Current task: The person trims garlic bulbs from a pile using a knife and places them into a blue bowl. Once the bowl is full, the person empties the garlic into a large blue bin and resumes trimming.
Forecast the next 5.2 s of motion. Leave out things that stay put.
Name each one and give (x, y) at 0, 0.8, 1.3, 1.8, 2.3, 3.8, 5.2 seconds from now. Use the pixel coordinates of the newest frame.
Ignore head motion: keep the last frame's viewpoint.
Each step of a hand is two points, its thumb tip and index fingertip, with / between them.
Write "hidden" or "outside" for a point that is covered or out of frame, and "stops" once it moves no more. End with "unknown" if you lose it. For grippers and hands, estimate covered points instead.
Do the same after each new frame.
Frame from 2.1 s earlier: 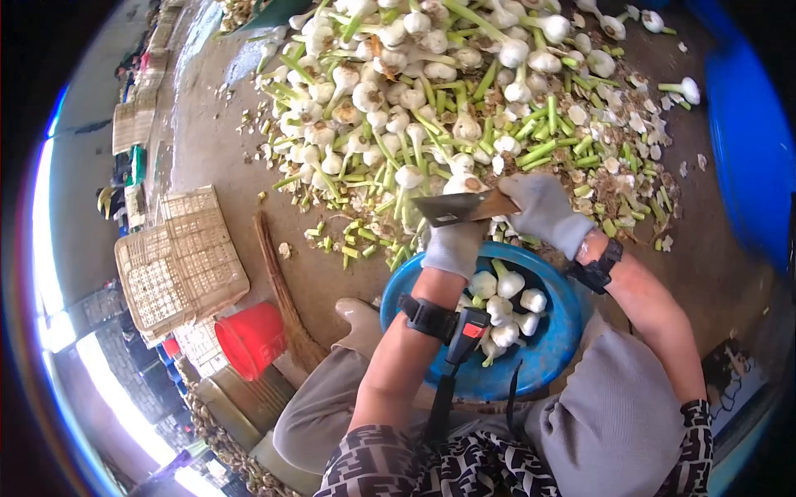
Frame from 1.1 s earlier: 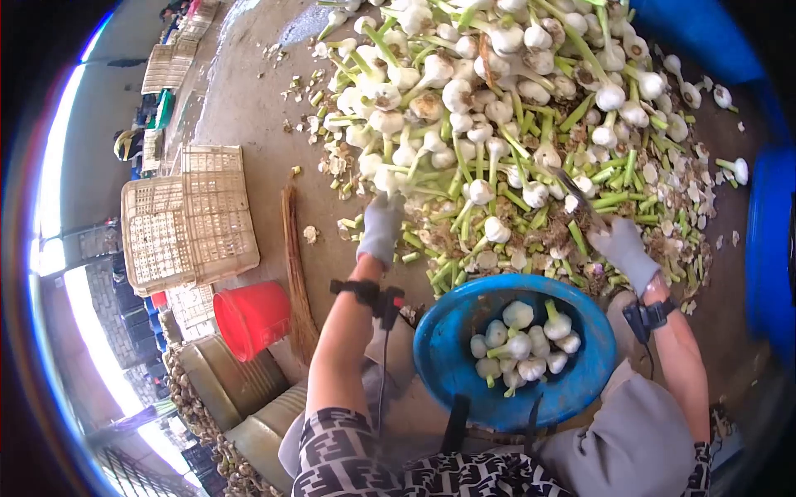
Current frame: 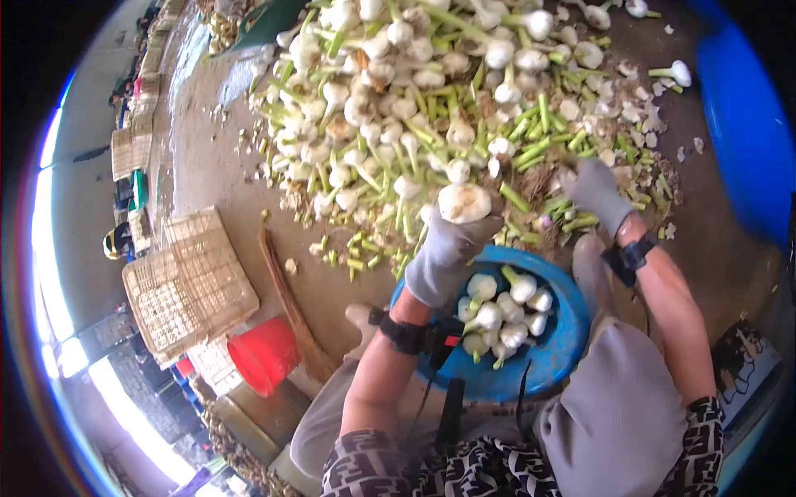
knife with wooden handle: (557, 162) (511, 167) (538, 180) (501, 195) (530, 161) (516, 219) (569, 169)
white garlic bulb: (464, 204) (502, 253) (483, 268) (483, 268) hidden hidden hidden
white garlic bulb: hidden (335, 205) (340, 204) (458, 228) (551, 230) (505, 195) (489, 271)
left hand: (497, 232)/(496, 225) (496, 235)/(502, 231) (363, 213)/(352, 199) (448, 195)/(450, 202) (530, 212)/(509, 218) (508, 192)/(514, 188) (359, 157)/(369, 151)
right hand: (564, 172)/(566, 167) (545, 186)/(553, 177) (541, 202)/(545, 189) (527, 201)/(526, 194) (551, 193)/(560, 189) (557, 222)/(560, 210) (581, 198)/(587, 187)

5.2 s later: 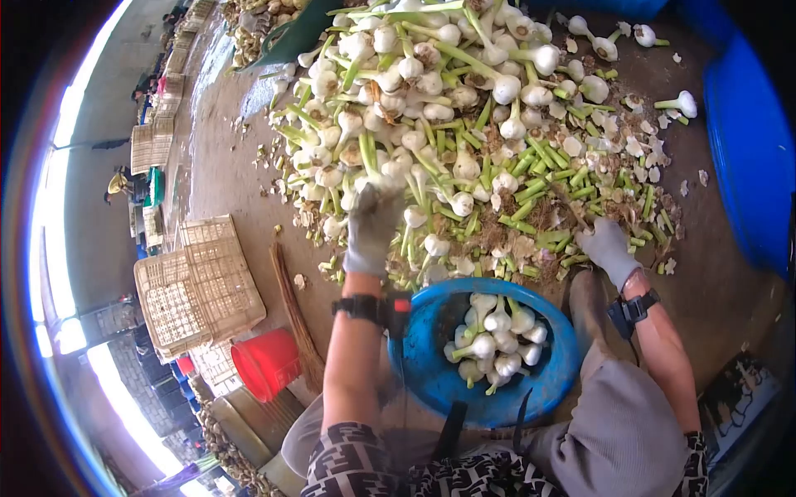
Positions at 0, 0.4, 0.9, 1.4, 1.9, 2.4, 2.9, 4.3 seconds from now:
knife with wooden handle: (570, 205) (505, 225) (475, 254) (572, 206) (573, 206) (515, 218) (517, 228) (565, 197)
white garlic bulb: (388, 181) (483, 255) (477, 226) (464, 261) (501, 305) stops
white garlic bulb: hidden hidden hidden hidden (334, 140) (470, 207) (498, 228) (539, 354)
left hand: (367, 188)/(377, 182) (489, 235)/(494, 241) (489, 237)/(492, 228) (494, 254)/(493, 239) (360, 140)/(343, 133) (496, 225)/(488, 210) (533, 249)/(530, 236) (408, 129)/(370, 119)
right hand: (579, 234)/(586, 223) (531, 231)/(530, 226) (521, 258)/(521, 243) (585, 220)/(591, 217) (582, 230)/(588, 227) (530, 234)/(531, 223) (539, 244)/(543, 228) (574, 231)/(584, 226)

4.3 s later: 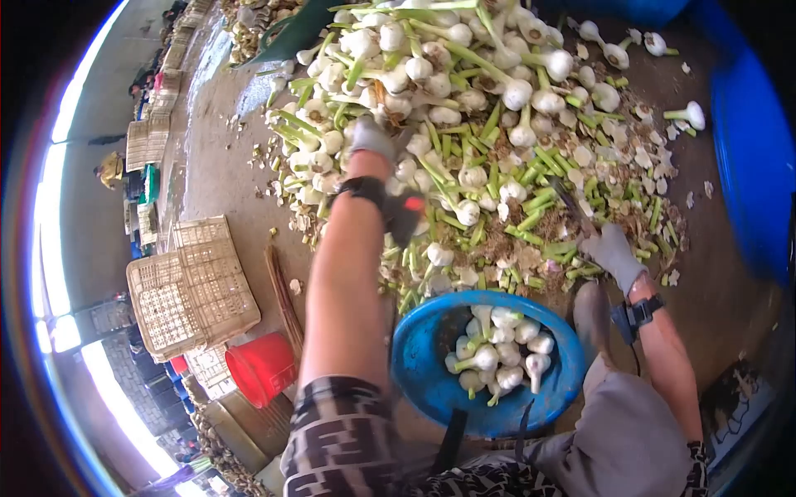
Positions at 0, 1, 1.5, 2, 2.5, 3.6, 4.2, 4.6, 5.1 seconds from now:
knife with wooden handle: (573, 207) (584, 205) (490, 254) (571, 209) (575, 229) (496, 242) (533, 176) (557, 201) (499, 220)
white garlic bulb: (369, 124) (483, 244) (489, 226) (530, 361) stops
large white garlic bulb: hidden hidden (355, 162) (355, 162) (370, 171) (487, 242) (531, 242) (505, 253) (490, 237)
left hand: (413, 133)/(373, 121) (498, 251)/(495, 228) (513, 241)/(510, 229) (451, 242)/(455, 239) (374, 175)/(363, 162) (516, 287)/(512, 254) (523, 232)/(537, 225) (505, 231)/(510, 230) (512, 248)/(503, 223)
right hand: (582, 243)/(591, 238) (589, 227)/(591, 220) (532, 258)/(531, 238) (581, 232)/(587, 221) (574, 242)/(581, 237) (544, 239)/(540, 226) (541, 230)/(537, 222) (573, 231)/(580, 227) (524, 272)/(526, 266)

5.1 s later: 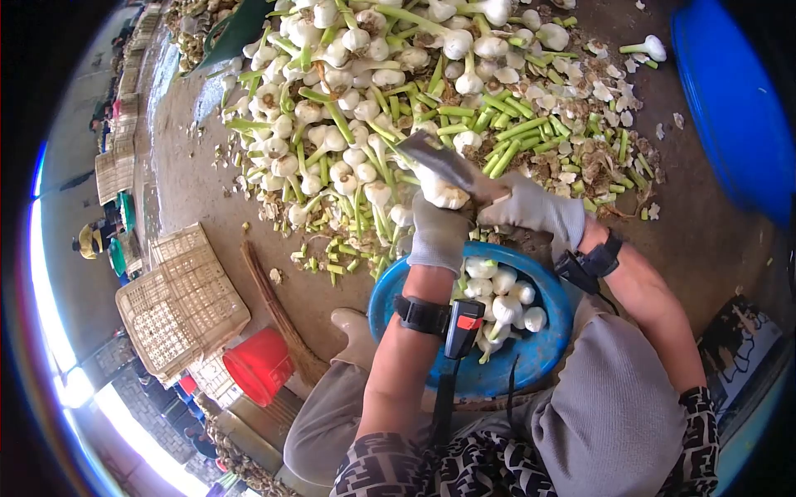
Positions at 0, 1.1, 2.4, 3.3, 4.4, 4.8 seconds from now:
knife with wooden handle: (450, 166) (523, 123) (428, 180) (524, 128) (512, 169) (505, 159)
large white garlic bulb: (445, 186) (436, 238) (486, 296) stops
white garlic bulb: hidden hidden (428, 170) (514, 182) (446, 271) (446, 271)
white garlic bulb: hidden hidden hidden hidden (376, 207) (443, 201)
left hand: (471, 194)/(458, 170) (440, 234)/(444, 211) (449, 192)/(447, 177) (479, 197)/(465, 156) (366, 194)/(370, 194) (430, 183)/(436, 182)
right hand: (485, 215)/(488, 210) (543, 149)/(550, 145) (476, 188)/(475, 172) (521, 145)/(503, 160) (522, 186)/(524, 177) (521, 179)/(527, 173)

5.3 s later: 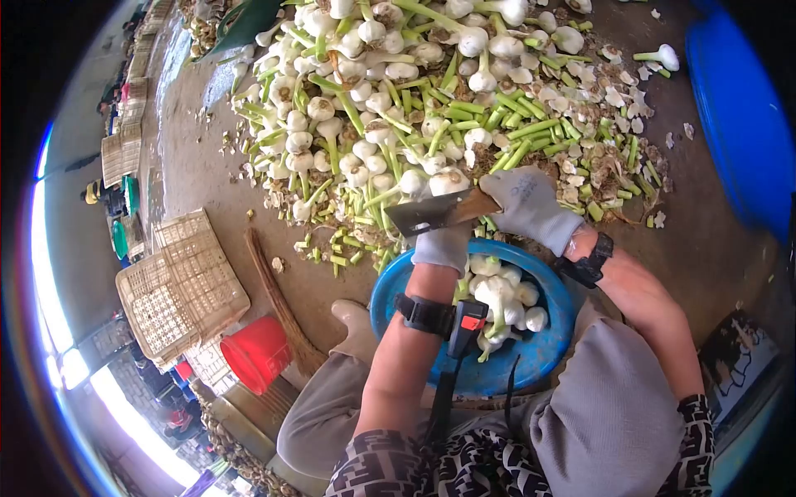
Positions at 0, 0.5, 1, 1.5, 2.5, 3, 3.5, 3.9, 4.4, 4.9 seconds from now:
knife with wooden handle: (443, 210) (493, 181) (530, 161) (453, 160) (538, 111) (537, 150) (542, 157) (465, 178) (465, 168) (507, 181)
white garlic bulb: (449, 184) (442, 212) (453, 267) (453, 267) hidden hidden hidden hidden hidden hidden
white garlic bulb: hidden hidden (329, 130) (424, 162) (516, 167) (475, 264) (451, 267) stops
white garlic bulb: hidden hidden hidden hidden hidden hidden (350, 107) (454, 212) (436, 170) (438, 170)
left hand: (457, 194)/(458, 189) (453, 205)/(454, 198) (334, 151)/(329, 158) (438, 178)/(436, 169) (467, 164)/(446, 132) (465, 202)/(468, 195) (344, 101)/(346, 102) (457, 185)/(459, 190) (456, 178)/(461, 183) (460, 182)/(447, 178)
right hand: (492, 205)/(493, 193) (559, 165)/(567, 162) (548, 186)/(558, 178) (488, 184)/(490, 174) (524, 138)/(510, 146) (555, 178)/(563, 171) (555, 184)/(562, 176) (494, 182)/(496, 175) (506, 184)/(506, 175) (528, 188)/(530, 179)

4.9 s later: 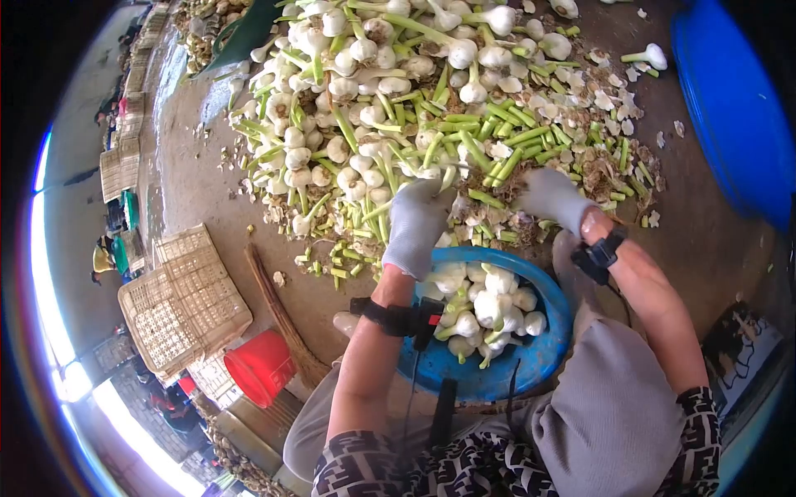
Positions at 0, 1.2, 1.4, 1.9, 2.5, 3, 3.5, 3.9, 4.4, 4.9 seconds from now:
knife with wooden handle: (500, 190) (542, 165) (524, 155) (488, 173) (451, 218) (465, 208) (448, 212) (507, 149) (541, 171) (503, 176)
white garlic bulb: (433, 181) (485, 303) (485, 303) hidden hidden hidden hidden hidden hidden hidden
white garlic bulb: hidden hidden (327, 100) (451, 207) (438, 190) (458, 187) (435, 193) (449, 213) (466, 296) (466, 296)
white garlic bulb: hidden hidden hidden (395, 114) (395, 114) (395, 114) (395, 114) (395, 114) (403, 104) (468, 210)
left hand: (454, 193)/(441, 190) (443, 211)/(450, 201) (342, 97)/(340, 94) (447, 181)/(456, 182) (421, 179)/(442, 175) (481, 203)/(468, 192) (471, 206)/(459, 195) (454, 201)/(466, 194) (422, 113)/(410, 103) (480, 190)/(477, 192)
right hand: (521, 195)/(523, 187) (550, 174)/(557, 168) (540, 182)/(545, 174) (506, 184)/(506, 176) (498, 217)/(499, 200) (504, 201)/(499, 183) (498, 205)/(494, 189) (530, 179)/(537, 169) (548, 186)/(553, 170) (516, 189)/(513, 178)

